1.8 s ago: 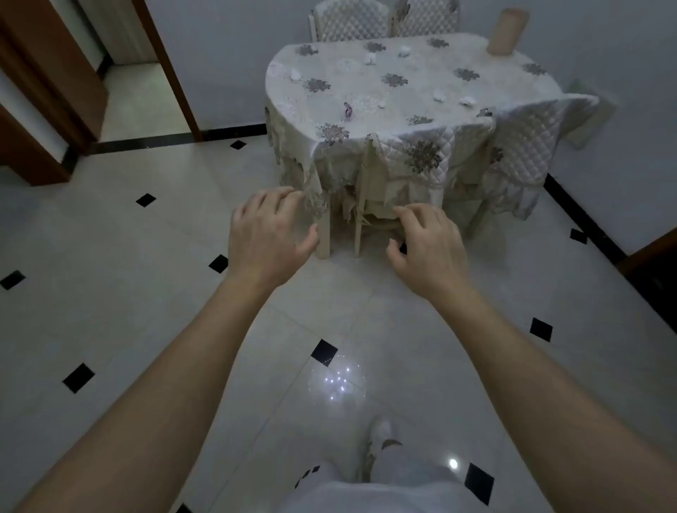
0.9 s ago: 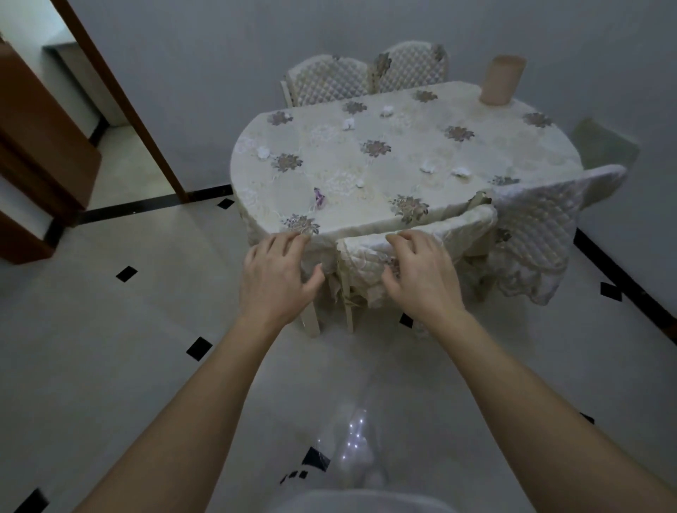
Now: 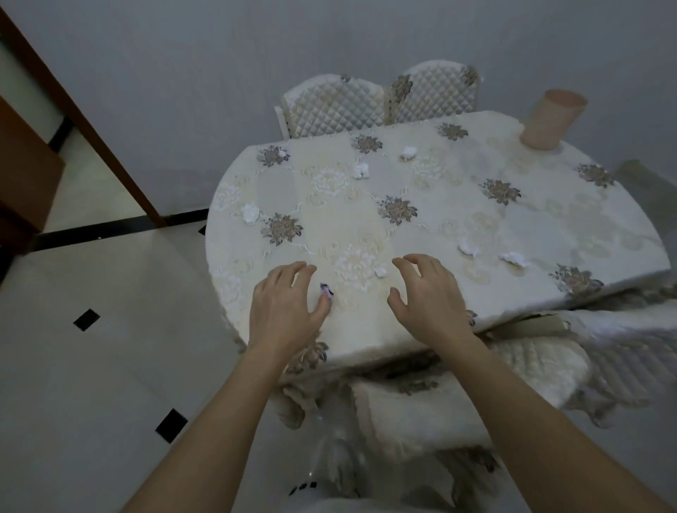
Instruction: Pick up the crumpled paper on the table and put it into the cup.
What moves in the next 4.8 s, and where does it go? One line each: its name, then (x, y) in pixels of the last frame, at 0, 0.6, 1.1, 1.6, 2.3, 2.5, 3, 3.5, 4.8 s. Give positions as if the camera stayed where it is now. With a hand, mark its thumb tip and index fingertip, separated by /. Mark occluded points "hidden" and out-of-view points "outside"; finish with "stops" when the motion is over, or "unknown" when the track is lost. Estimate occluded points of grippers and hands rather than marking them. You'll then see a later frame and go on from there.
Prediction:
crumpled purple paper: (327, 293) (327, 293) (325, 292) (329, 288) (361, 243) (378, 241) (512, 287) outside outside
small crumpled white paper: (381, 272) (381, 272) (380, 269) (380, 271) (412, 236) (431, 235) (598, 331) outside outside
left hand: (321, 297)/(309, 272) (322, 291)/(312, 281) (335, 291)/(322, 291) (333, 289)/(330, 297) (364, 242)/(359, 262) (381, 240)/(376, 260) (517, 289)/(490, 302) outside outside
right hand: (397, 293)/(400, 269) (393, 272)/(396, 257) (376, 276)/(382, 261) (378, 271)/(381, 275) (407, 233)/(405, 236) (427, 232)/(423, 237) (587, 327)/(582, 333) outside outside

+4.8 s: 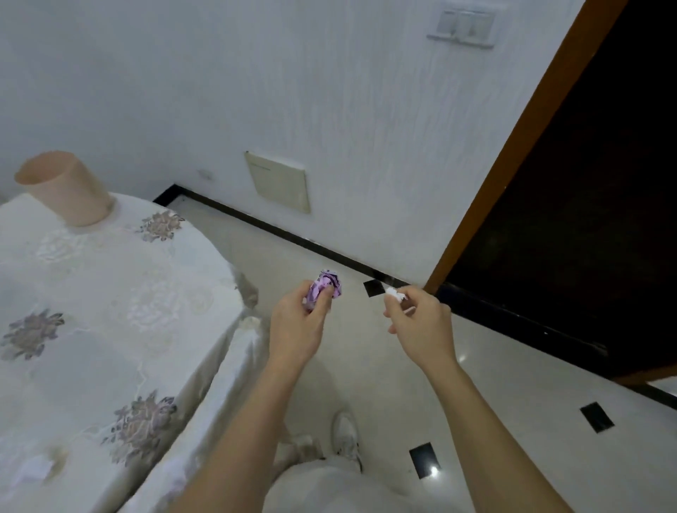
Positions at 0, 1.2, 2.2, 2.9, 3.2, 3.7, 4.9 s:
crumpled purple paper: (324, 288) (249, 110) (72, 88) (2, 135) (14, 153) (60, 155) hidden
small crumpled white paper: (395, 295) (286, 97) (108, 84) (5, 130) (7, 141) hidden hidden
left hand: (327, 288)/(317, 310) (251, 105)/(255, 115) (72, 81)/(84, 98) (7, 141)/(22, 146) (26, 157)/(32, 163) (32, 148)/(5, 163) (147, 125)/(153, 143)
right hand: (389, 295)/(387, 307) (284, 94)/(291, 109) (106, 85)/(119, 91) (2, 129)/(9, 136) (6, 139)/(15, 145) (35, 147)/(12, 149) (108, 163)/(84, 172)

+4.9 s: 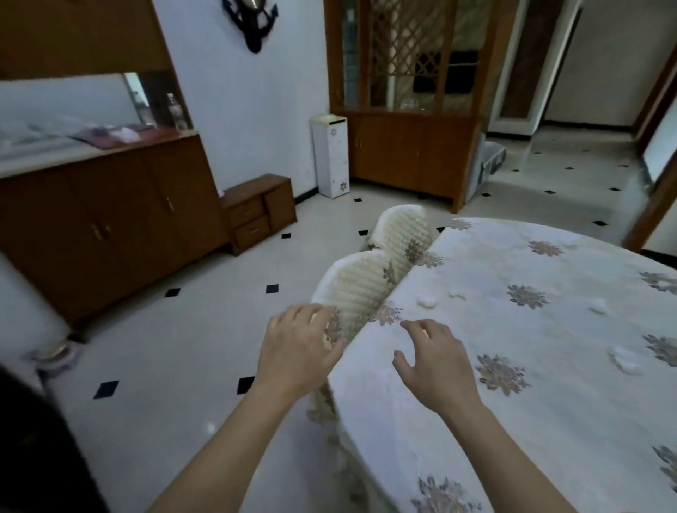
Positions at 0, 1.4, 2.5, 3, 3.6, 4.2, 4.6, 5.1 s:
crumpled white paper: (457, 293) (457, 293) (457, 293) (457, 293) (457, 293) (456, 294) (454, 301) (462, 266)
crumpled white paper: (426, 301) (426, 301) (426, 301) (426, 301) (426, 301) (427, 303) (424, 309) (449, 280)
left hand: (340, 341)/(328, 318) (187, 252)/(182, 243) (334, 188)/(337, 186) (405, 193)/(414, 192) (436, 252)/(450, 256) (447, 288)/(469, 292) (447, 294)/(453, 294) (460, 260)/(462, 265)
right hand: (399, 359)/(405, 334) (230, 260)/(236, 249) (349, 205)/(357, 201) (408, 205)/(419, 206) (419, 273)/(434, 279) (420, 297)/(441, 303) (413, 302)/(424, 305) (448, 273)/(447, 281)

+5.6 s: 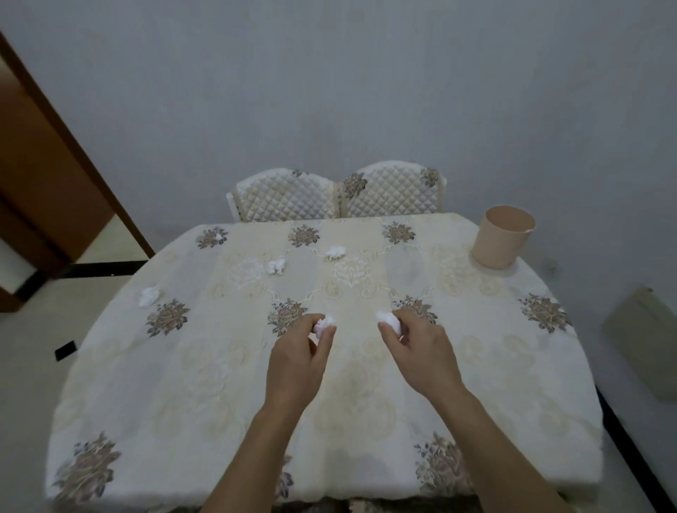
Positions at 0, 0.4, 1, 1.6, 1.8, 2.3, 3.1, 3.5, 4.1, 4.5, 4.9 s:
crumpled white paper: (324, 325) (399, 347) outside outside outside outside outside (631, 195) (539, 190) (519, 203) hidden
crumpled white paper: (389, 322) (471, 366) outside outside outside outside outside outside (557, 177) (531, 187) hidden
left hand: (330, 326)/(331, 332) (407, 352)/(406, 351) outside outside outside outside outside (653, 188)/(638, 191) (554, 185)/(547, 186) (533, 198)/(525, 201) (523, 204)/(502, 198)
right hand: (385, 323)/(396, 341) (465, 369)/(476, 390) outside outside outside outside outside outside (561, 177)/(555, 179) (535, 185)/(531, 188) (526, 198)/(513, 193)

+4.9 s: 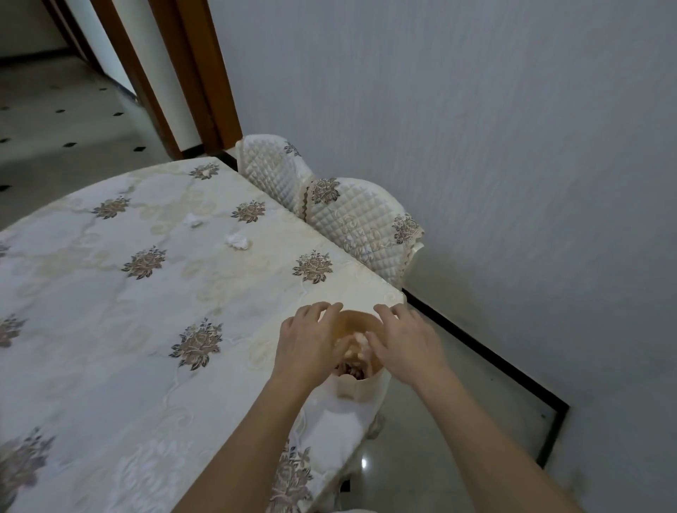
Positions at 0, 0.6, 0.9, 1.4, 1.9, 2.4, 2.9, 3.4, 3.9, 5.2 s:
left hand: (349, 336)/(338, 306) (357, 314)/(345, 285) (410, 307)/(400, 282) (475, 309)/(468, 281) (487, 251)/(479, 230) (490, 197)/(474, 184) (433, 169)/(416, 164) (371, 139)/(357, 140) (326, 137)/(312, 140) (224, 141)/(209, 147)
right hand: (369, 334)/(377, 314) (396, 317)/(399, 294) (460, 324)/(467, 304) (538, 352)/(558, 331) (529, 283)/(539, 268) (538, 209)/(538, 193) (477, 175)/(473, 162) (402, 138)/(396, 131) (348, 136)/(340, 129) (231, 131)/(219, 132)

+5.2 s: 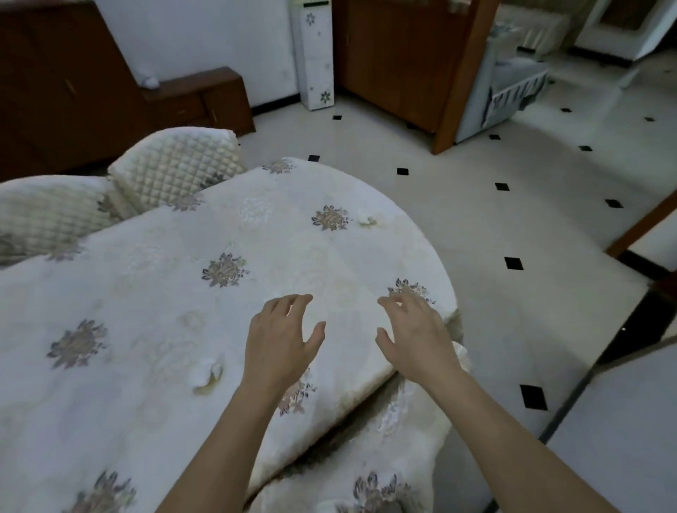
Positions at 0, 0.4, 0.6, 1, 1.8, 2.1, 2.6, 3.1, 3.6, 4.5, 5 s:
crumpled white paper: (206, 373) (206, 373) (206, 373) (206, 373) (212, 364) (216, 360) (220, 346) (236, 326) (145, 505) outside hidden
crumpled white paper: (275, 307) (275, 307) (275, 307) (275, 307) (265, 305) (270, 303) (279, 292) (294, 276) (221, 366) outside hidden
left hand: (318, 326)/(306, 304) (301, 313)/(286, 300) (265, 334)/(248, 324) (206, 381)/(185, 378) (211, 362)/(206, 368) (213, 361)/(210, 364) (227, 345)/(222, 339) (242, 324)/(246, 320) (159, 489)/(165, 486) outside unknown
right hand: (383, 335)/(384, 311) (359, 299)/(355, 277) (333, 299)/(327, 279) (290, 306)/(286, 290) (260, 310)/(273, 300) (272, 309)/(278, 302) (275, 297)/(277, 290) (290, 285)/(289, 285) (225, 384)/(224, 375) outside unknown

